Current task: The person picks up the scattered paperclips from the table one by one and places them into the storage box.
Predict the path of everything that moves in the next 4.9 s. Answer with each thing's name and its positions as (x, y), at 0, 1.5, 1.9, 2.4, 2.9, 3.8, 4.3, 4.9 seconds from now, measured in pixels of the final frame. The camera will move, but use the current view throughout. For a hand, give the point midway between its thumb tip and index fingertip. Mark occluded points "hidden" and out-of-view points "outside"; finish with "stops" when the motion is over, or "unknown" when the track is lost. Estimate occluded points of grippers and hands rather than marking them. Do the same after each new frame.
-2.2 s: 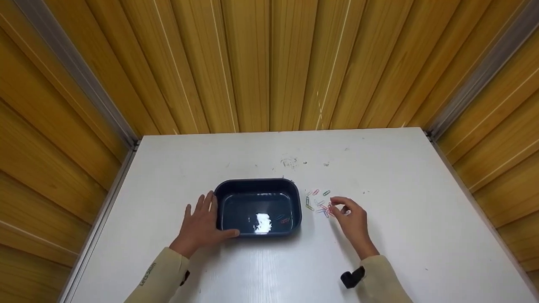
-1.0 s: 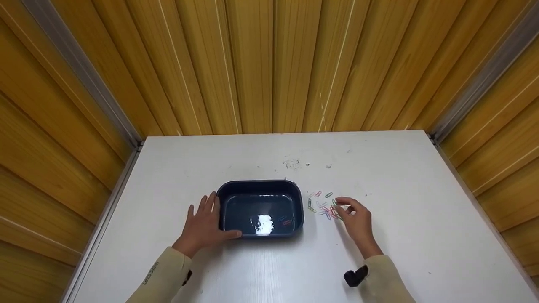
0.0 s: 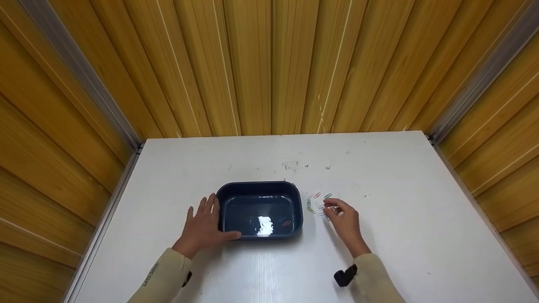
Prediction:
right hand: (328, 208) (320, 211) (318, 211) (317, 212) (316, 212) stops

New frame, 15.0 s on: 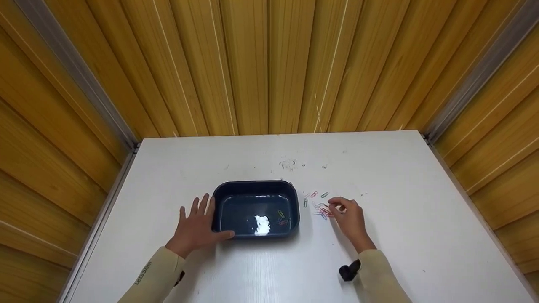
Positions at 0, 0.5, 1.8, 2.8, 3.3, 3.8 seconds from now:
blue paperclip: (326, 205) (321, 204) (300, 203) (287, 220) stops
right hand: (334, 207) (329, 206) (306, 203) (298, 204) (310, 204) (322, 206)

